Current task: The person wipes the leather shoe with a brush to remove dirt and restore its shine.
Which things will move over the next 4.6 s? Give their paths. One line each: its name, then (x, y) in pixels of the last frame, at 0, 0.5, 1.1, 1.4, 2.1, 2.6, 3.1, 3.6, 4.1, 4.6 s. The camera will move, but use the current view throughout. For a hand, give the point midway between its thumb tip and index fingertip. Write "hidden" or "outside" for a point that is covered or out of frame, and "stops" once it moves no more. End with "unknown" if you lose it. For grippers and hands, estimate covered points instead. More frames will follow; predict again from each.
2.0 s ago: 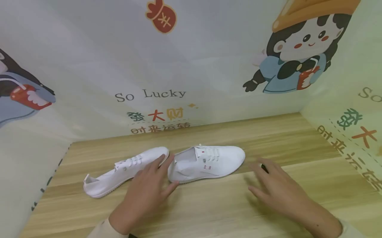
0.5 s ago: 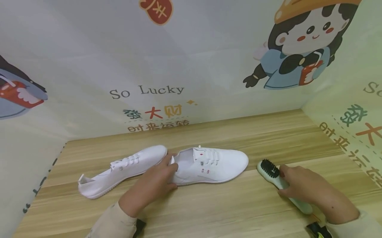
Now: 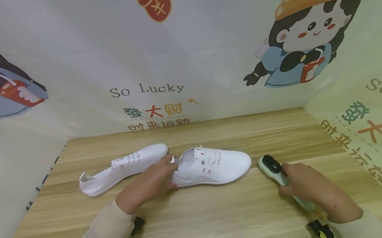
white lace-up shoe: (211, 167) (214, 178) (213, 175) (203, 176) (216, 168) (214, 172) (216, 169) (214, 172) (213, 174) (216, 170)
pale green shoe brush: (284, 180) (279, 171) (265, 170) (237, 168) (209, 176) (204, 183) (215, 179) (206, 181) (217, 178) (207, 183)
left hand: (174, 177) (178, 182) (176, 181) (177, 183) (180, 183) (181, 185) stops
right hand: (270, 180) (265, 167) (254, 169) (230, 168) (201, 169) (197, 180) (205, 175) (199, 178) (208, 173) (200, 178)

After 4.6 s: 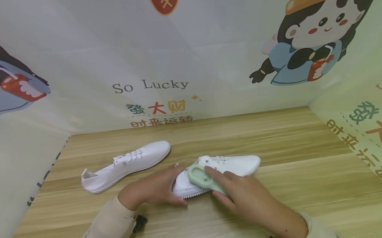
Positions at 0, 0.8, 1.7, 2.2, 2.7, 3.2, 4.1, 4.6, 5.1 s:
white lace-up shoe: (220, 169) (220, 169) (208, 175) (204, 178) (204, 178) (208, 176) (211, 174) stops
pale green shoe brush: (211, 182) (215, 181) (229, 173) (220, 176) (220, 178) (230, 172) (233, 171) (243, 167) (247, 166)
right hand: (203, 176) (207, 173) (220, 166) (211, 170) (212, 171) (221, 165) (224, 165) (232, 161) (236, 161)

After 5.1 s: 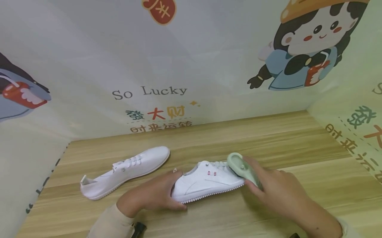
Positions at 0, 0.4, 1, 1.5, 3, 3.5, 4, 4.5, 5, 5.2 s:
white lace-up shoe: (213, 180) (214, 179) (213, 179) (208, 179) (213, 180) (217, 173) (216, 176) (221, 174) (219, 176) (218, 176)
pale green shoe brush: (247, 172) (259, 167) (251, 171) (230, 187) (238, 180) (222, 190) (200, 192) (219, 185) (210, 189) (208, 188)
right hand: (236, 167) (246, 160) (242, 166) (223, 180) (229, 174) (213, 184) (195, 187) (213, 180) (204, 183) (202, 183)

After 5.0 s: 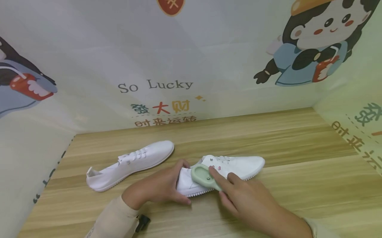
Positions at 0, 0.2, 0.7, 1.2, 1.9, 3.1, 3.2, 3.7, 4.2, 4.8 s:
white lace-up shoe: (223, 171) (222, 171) (224, 170) (222, 170) (220, 171) (213, 174) (214, 174) (211, 166) (212, 168) (213, 169)
pale green shoe brush: (214, 182) (212, 182) (215, 180) (209, 182) (206, 184) (240, 171) (243, 169) (252, 163) (259, 174) (259, 171)
left hand: (186, 180) (185, 180) (185, 180) (185, 181) (186, 182) (182, 180) (181, 180) (177, 174) (176, 180) (178, 181)
right hand: (209, 177) (206, 177) (209, 174) (204, 177) (201, 179) (234, 166) (236, 164) (243, 158) (245, 163) (245, 161)

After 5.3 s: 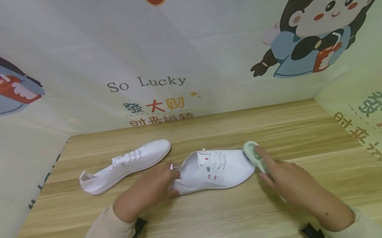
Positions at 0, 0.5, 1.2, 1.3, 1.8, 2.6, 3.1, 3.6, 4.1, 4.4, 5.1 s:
pale green shoe brush: (262, 166) (259, 169) (260, 170) (262, 169) (258, 175) (256, 177) (260, 168) (258, 179) (263, 168) (266, 176) (262, 171)
right hand: (246, 158) (245, 162) (246, 163) (247, 162) (244, 166) (241, 168) (246, 162) (241, 171) (248, 162) (248, 168) (247, 166)

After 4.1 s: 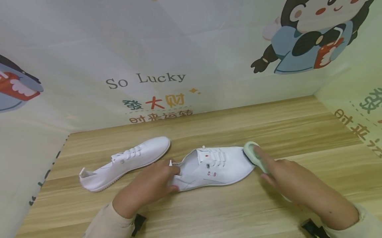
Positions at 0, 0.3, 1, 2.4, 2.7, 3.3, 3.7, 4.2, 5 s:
pale green shoe brush: (263, 165) (266, 173) (262, 168) (255, 172) (259, 167) (261, 166) (261, 169) (261, 168) (264, 165)
left hand: (175, 179) (175, 180) (175, 179) (175, 180) (175, 180) (175, 180) (175, 180) (175, 179) (184, 162)
right hand: (248, 158) (248, 165) (247, 163) (244, 168) (248, 163) (250, 163) (250, 165) (249, 165) (252, 161)

